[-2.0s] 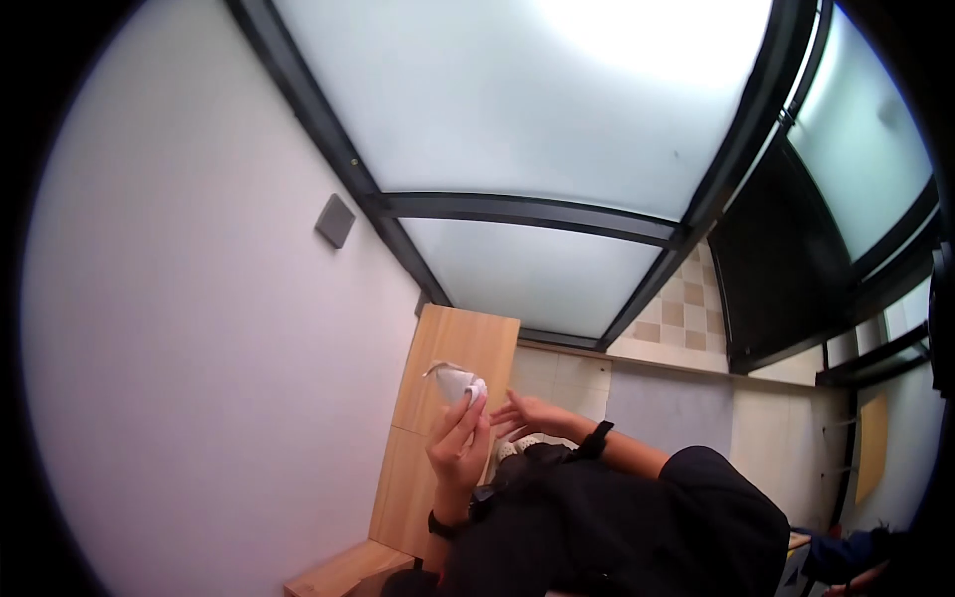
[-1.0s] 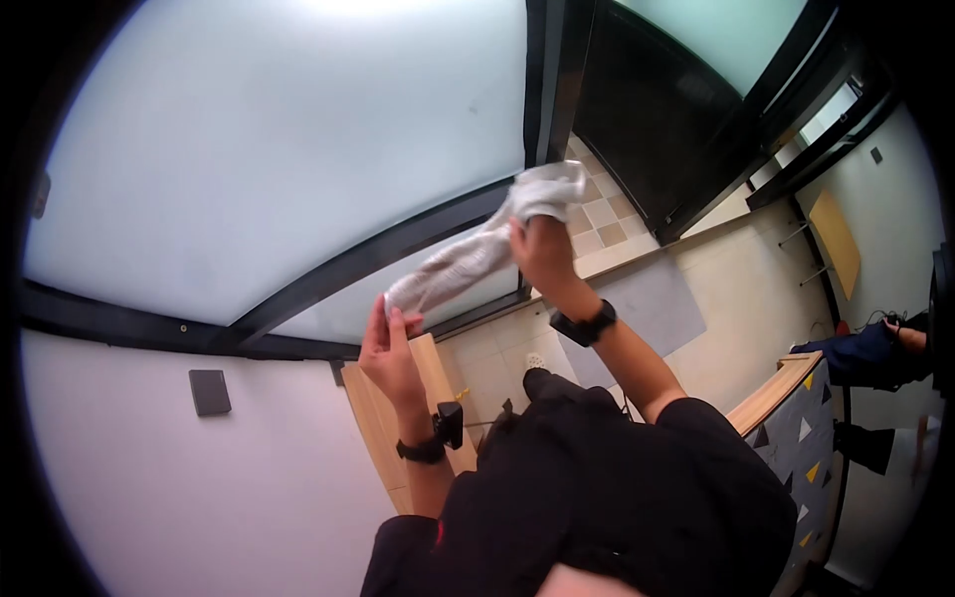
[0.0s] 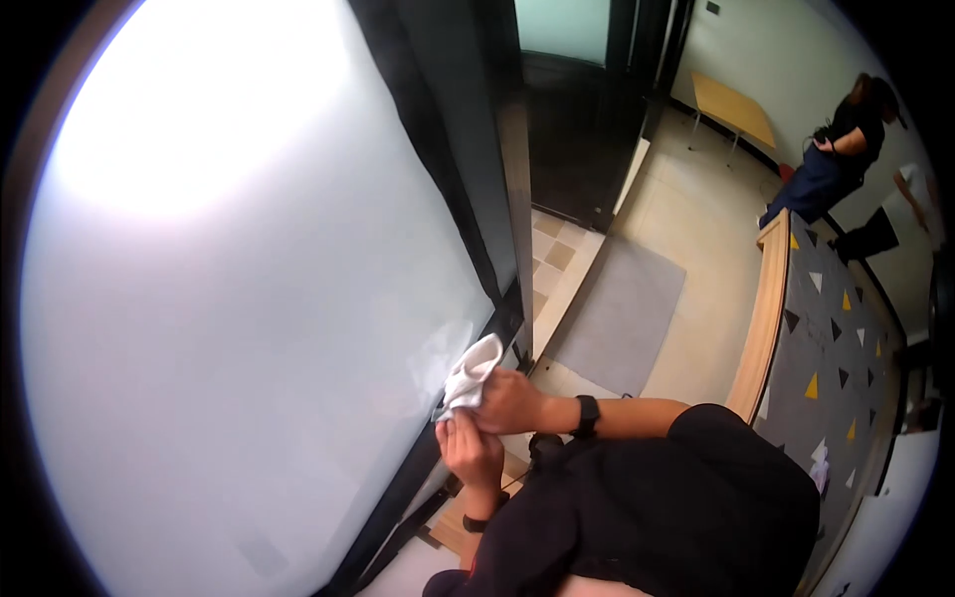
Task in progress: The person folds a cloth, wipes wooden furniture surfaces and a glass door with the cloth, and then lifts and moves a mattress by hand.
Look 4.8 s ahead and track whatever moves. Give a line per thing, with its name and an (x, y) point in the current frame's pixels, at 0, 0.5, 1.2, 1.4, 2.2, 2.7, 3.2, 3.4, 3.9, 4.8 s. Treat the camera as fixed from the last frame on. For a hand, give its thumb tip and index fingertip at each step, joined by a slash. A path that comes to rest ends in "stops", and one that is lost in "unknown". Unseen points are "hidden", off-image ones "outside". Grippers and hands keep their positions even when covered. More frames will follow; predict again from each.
white cleaning cloth: (470, 376) (533, 318) (498, 272) (526, 257) (595, 93) (528, 48) (516, 48) (518, 45) (575, 59) (590, 94)
left hand: (479, 416)/(463, 398) (534, 356)/(532, 337) (538, 302)/(522, 283) (561, 275)/(542, 255) (590, 127)/(576, 106) (511, 52)/(519, 38) (509, 58)/(517, 47) (507, 55)/(518, 42) (560, 66)/(575, 52) (582, 107)/(600, 99)
right hand: (471, 405)/(463, 384) (553, 356)/(551, 331) (528, 258)/(502, 242) (532, 248)/(517, 253) (580, 98)/(581, 93) (554, 46)/(563, 45) (523, 49)/(525, 45) (527, 49)/(530, 45) (589, 67)/(595, 67) (600, 92)/(614, 97)

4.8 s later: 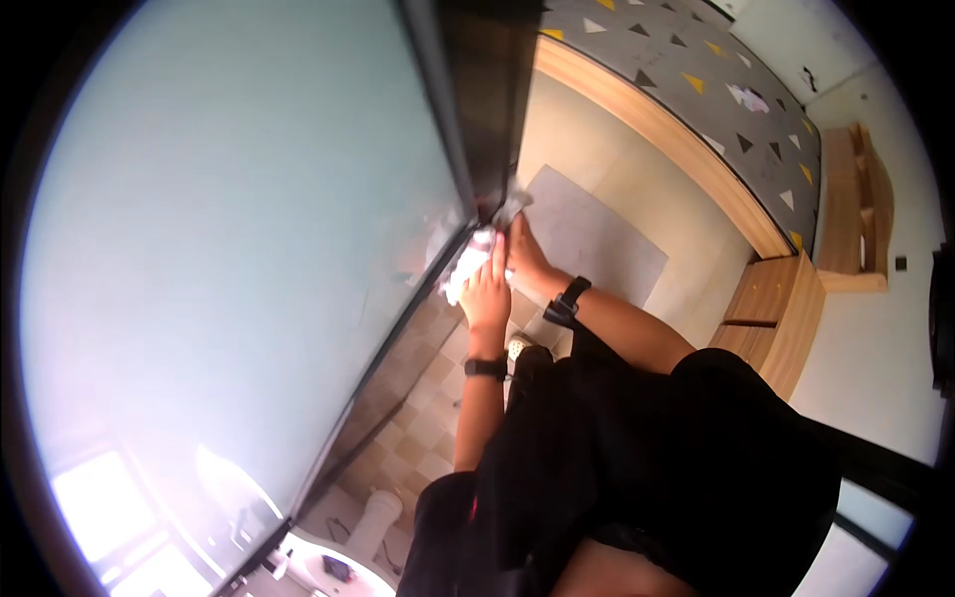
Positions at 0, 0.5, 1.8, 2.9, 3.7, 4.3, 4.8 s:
white cleaning cloth: (479, 251) (625, 264) (823, 221) (857, 261) (904, 252) (885, 259) (880, 243)
left hand: (499, 273)/(493, 234) (605, 279)/(607, 259) (815, 207)/(809, 203) (864, 251)/(860, 250) (897, 238)/(900, 241) (885, 261)/(887, 264) (880, 237)/(883, 240)
right hand: (491, 232)/(505, 209) (642, 260)/(649, 256) (839, 241)/(834, 240) (853, 267)/(854, 269) (900, 263)/(903, 259) (882, 260)/(887, 261) (874, 235)/(882, 240)

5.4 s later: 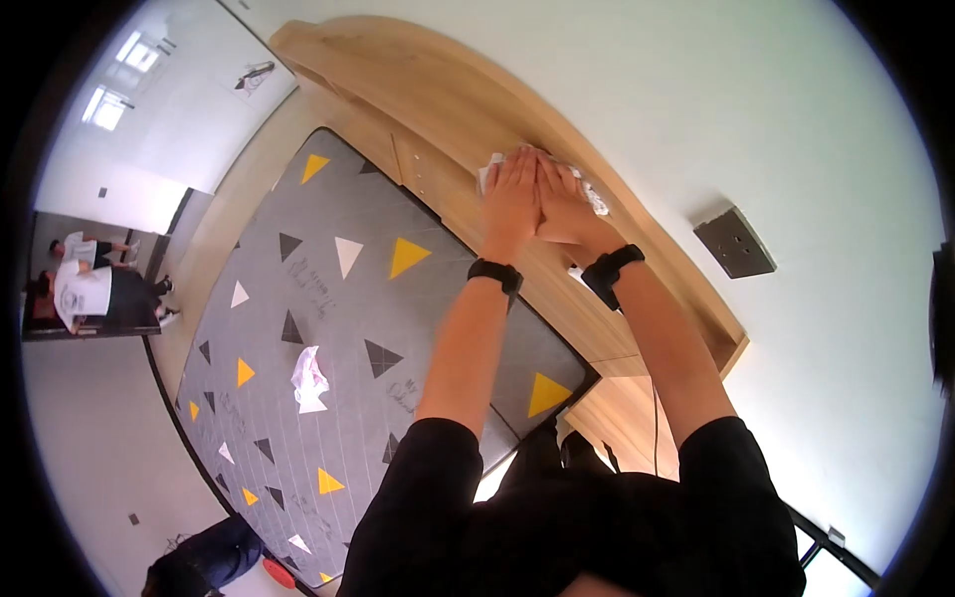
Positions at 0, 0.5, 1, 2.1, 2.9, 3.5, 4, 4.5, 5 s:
white cleaning cloth: (545, 176) (565, 217) (538, 188) (441, 109) (442, 89) (517, 177) (546, 449) (601, 455) (674, 438)
left hand: (539, 175)/(536, 145) (563, 231)/(556, 202) (533, 199)/(514, 172) (435, 117)/(426, 95) (426, 108)/(420, 89) (507, 197)/(500, 171) (524, 415)/(549, 417) (597, 438)/(603, 423) (670, 458)/(665, 448)
right hand: (540, 212)/(541, 155) (563, 260)/(563, 216) (538, 207)/(524, 171) (444, 150)/(434, 95) (434, 140)/(426, 94) (523, 210)/(514, 195) (551, 446)/(533, 446) (620, 466)/(606, 437) (680, 444)/(652, 430)

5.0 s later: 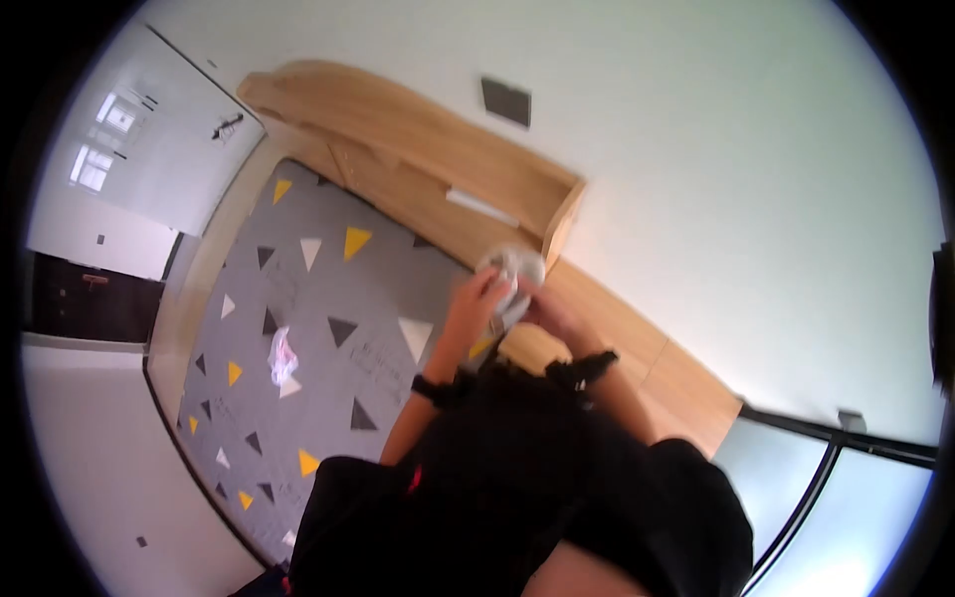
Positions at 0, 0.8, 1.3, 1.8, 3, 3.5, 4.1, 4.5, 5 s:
white cleaning cloth: (512, 281) (553, 210) (546, 214) (542, 213) (458, 294) (477, 297) (503, 195) (492, 204) (503, 197)
left hand: (501, 289)/(503, 290) (514, 194)/(507, 189) (562, 245)/(561, 217) (559, 249)/(558, 225) (425, 268)/(450, 259) (454, 301)/(459, 290) (474, 208)/(458, 193) (506, 215)/(493, 192) (512, 219)/(514, 192)
right hand: (522, 287)/(502, 291) (606, 224)/(616, 214) (547, 217)/(589, 209) (551, 222)/(566, 200) (483, 264)/(469, 260) (504, 287)/(500, 285) (545, 228)/(552, 185) (523, 235)/(522, 222) (514, 228)/(515, 205)

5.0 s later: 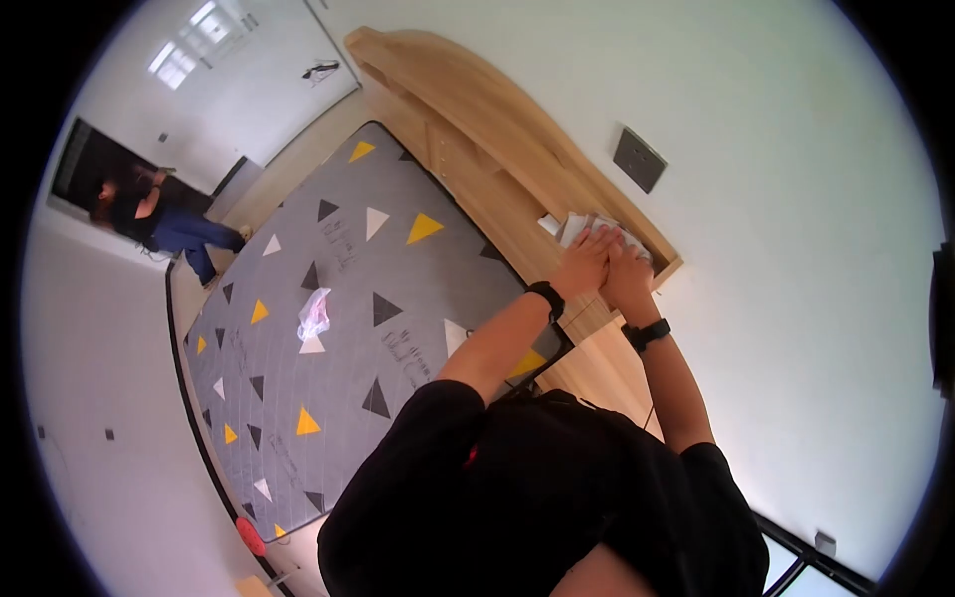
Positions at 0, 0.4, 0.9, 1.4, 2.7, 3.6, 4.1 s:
white cleaning cloth: (603, 234) (600, 231) (598, 250) (546, 360) (584, 445) (597, 439) (626, 416)
left hand: (606, 259)/(615, 234) (604, 255)/(615, 230) (600, 267)/(612, 239) (555, 344)/(587, 317) (575, 441)/(575, 432) (591, 431)/(595, 429) (595, 418)/(596, 418)
right hand: (605, 268)/(612, 246) (612, 253)/(619, 226) (605, 262)/(616, 246) (569, 347)/(572, 338) (617, 449)/(613, 439) (628, 459)/(625, 449) (626, 451)/(629, 448)

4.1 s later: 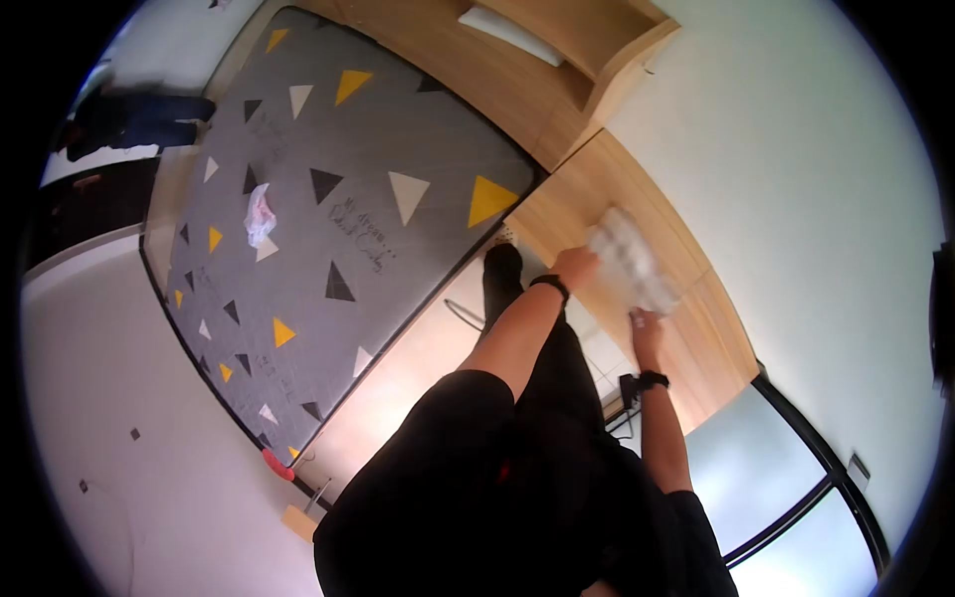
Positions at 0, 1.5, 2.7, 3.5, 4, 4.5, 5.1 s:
white cleaning cloth: (630, 263) (539, 211) (547, 233) stops
gray mattress with triangle pattern: (291, 216) (291, 216) (309, 229) (310, 233) (276, 243) (272, 251) (259, 263)
left hand: (588, 266)/(589, 265) (500, 235)/(502, 235) (446, 251)/(462, 250) (458, 259)/(456, 262) (412, 273)/(410, 273) (365, 317)/(388, 292) (341, 330)/(353, 325)
right hand: (632, 310)/(636, 307) (533, 238)/(537, 208) (512, 170)/(534, 164) (526, 175)/(549, 167) (474, 163)/(484, 156) (342, 202)/(372, 169) (284, 279)/(315, 265)

